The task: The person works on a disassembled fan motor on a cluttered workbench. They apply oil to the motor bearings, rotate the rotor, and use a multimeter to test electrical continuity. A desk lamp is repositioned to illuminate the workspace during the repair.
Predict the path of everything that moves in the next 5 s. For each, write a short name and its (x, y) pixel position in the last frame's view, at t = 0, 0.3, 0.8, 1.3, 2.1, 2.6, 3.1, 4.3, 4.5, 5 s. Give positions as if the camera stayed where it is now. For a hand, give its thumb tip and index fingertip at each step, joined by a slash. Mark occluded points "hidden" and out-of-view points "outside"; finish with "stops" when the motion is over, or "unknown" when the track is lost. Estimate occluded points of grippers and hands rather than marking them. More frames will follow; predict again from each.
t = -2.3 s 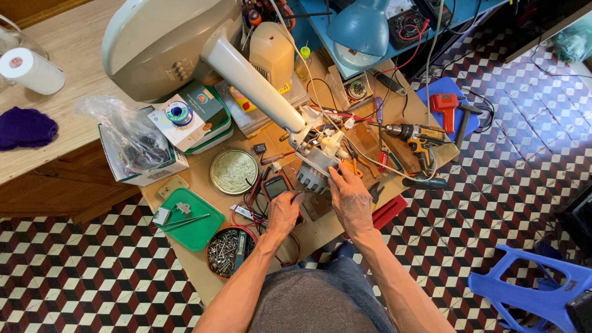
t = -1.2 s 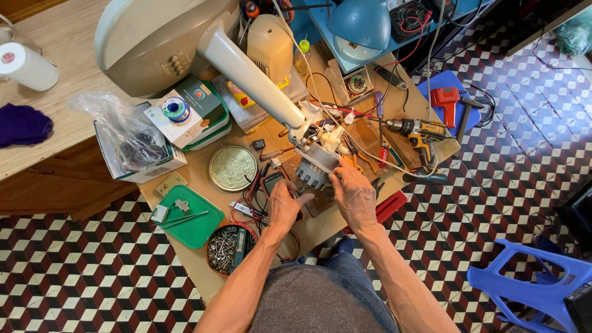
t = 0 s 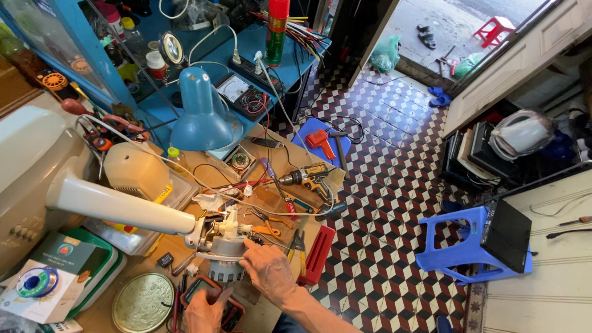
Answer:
beige table fan with exposed motor: (106, 205) (111, 213) (110, 218) (112, 219) (117, 218) (94, 217) (103, 217) (100, 216) stops
left hand: (229, 292)/(217, 295) (229, 294)/(224, 296) (229, 291)/(224, 290) (231, 292)/(224, 292) (96, 229)/(141, 206) (80, 223)/(116, 212) (135, 212)/(138, 225) (135, 206)/(129, 232) (137, 206)/(129, 235) (140, 207)/(128, 239)
right hand: (242, 264)/(249, 258) (241, 264)/(245, 260) (241, 264)/(245, 256) (243, 264)/(247, 258) (256, 275)/(257, 268) (256, 274)/(256, 269) (262, 245)/(262, 248) (249, 224)/(248, 230) (248, 221)/(247, 228) (246, 227)/(244, 232)

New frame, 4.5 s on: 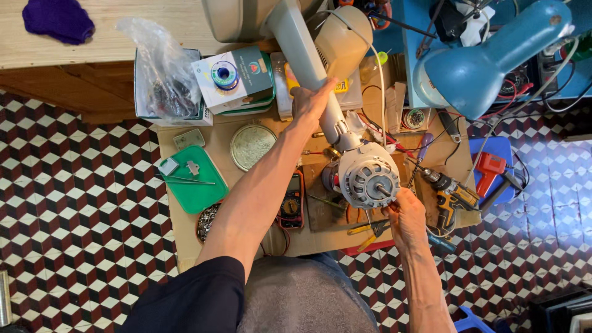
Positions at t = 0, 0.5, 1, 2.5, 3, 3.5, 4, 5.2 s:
beige table fan with exposed motor: (302, 54) (302, 54) (303, 61) (308, 78) stops
left hand: (336, 79)/(303, 92) (338, 82)/(300, 94) (334, 107)/(311, 98) (347, 188)/(345, 171) (306, 165)/(305, 158) (314, 188)/(312, 179) (311, 197)/(307, 181) (393, 143)/(387, 126)
right hand: (398, 188)/(389, 191) (388, 188)/(382, 190) (392, 190)/(385, 191) (426, 191)/(414, 190) (544, 95)/(528, 95) (449, 149)/(443, 145) (411, 189)/(399, 176) (497, 110)/(478, 103)

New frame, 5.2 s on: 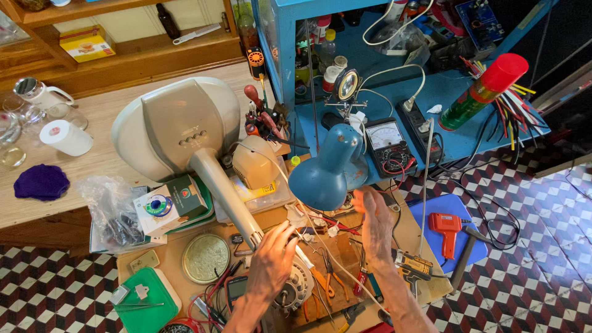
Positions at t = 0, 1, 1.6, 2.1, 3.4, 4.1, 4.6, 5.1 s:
clear oil bottle with green cap: (295, 166) (300, 165) (346, 253) outside outside outside stops
left hand: (292, 242)/(288, 225) (241, 317)/(238, 309) (271, 317)/(255, 278) (287, 325)/(267, 276) (284, 315)/(265, 274) (283, 317)/(265, 274) (279, 315)/(267, 274) (284, 317)/(267, 272)
right hand: (370, 195)/(363, 188) (292, 175)/(301, 167) (334, 259)/(346, 246) outside outside outside stops

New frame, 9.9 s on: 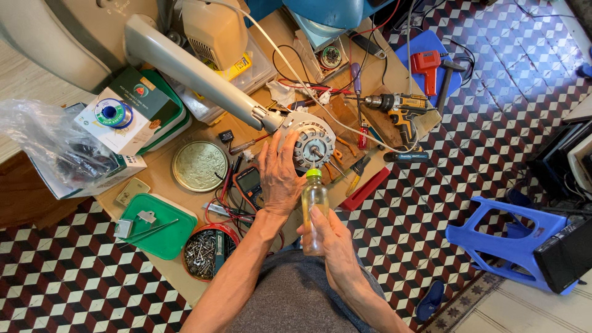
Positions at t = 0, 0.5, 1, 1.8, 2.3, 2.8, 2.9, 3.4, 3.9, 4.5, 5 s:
clear oil bottle with green cap: (314, 212) (314, 212) (314, 211) (396, 213) (410, 197) (383, 136) (369, 128) (307, 77) (269, 34) (262, 34) (262, 34)
left hand: (320, 171)/(295, 133) (322, 172)/(294, 133) (321, 170)/(294, 133) (315, 162)/(297, 131) (312, 160)/(300, 133) (316, 155)/(296, 129) (318, 156)/(294, 132) (329, 167)/(294, 137) (320, 172)/(278, 158) (313, 165)/(261, 149) (261, 155)/(265, 152)
right hand: (318, 212)/(305, 216) (317, 212)/(304, 215) (317, 211)/(305, 217) (394, 220)/(387, 201) (413, 204)/(396, 187) (372, 152)/(388, 125) (358, 140)/(375, 111) (304, 80)/(305, 69) (264, 45)/(273, 25) (307, 86)/(306, 73) (358, 170)/(362, 131)

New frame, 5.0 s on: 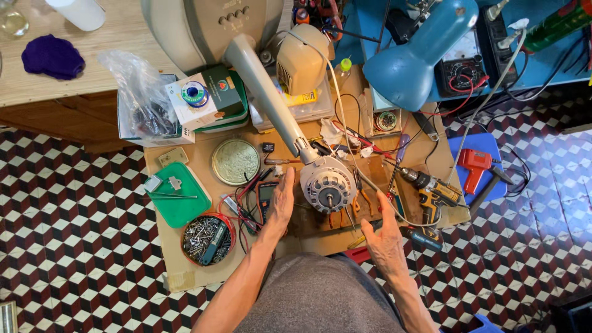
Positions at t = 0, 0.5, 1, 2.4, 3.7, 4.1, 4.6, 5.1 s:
left hand: (288, 171)/(293, 170) (289, 176)/(291, 169) (284, 179)/(288, 171) (276, 134)/(271, 133) (299, 116)/(273, 116) (298, 127)/(282, 126) (265, 165)/(263, 166) (233, 224)/(241, 217)
right hand: (363, 222)/(381, 191) (346, 241)/(364, 214) (338, 242)/(355, 214) (365, 215)/(366, 210) (367, 208)/(359, 206) (362, 208)/(357, 206) (375, 205)/(370, 201) (376, 214)/(366, 214)

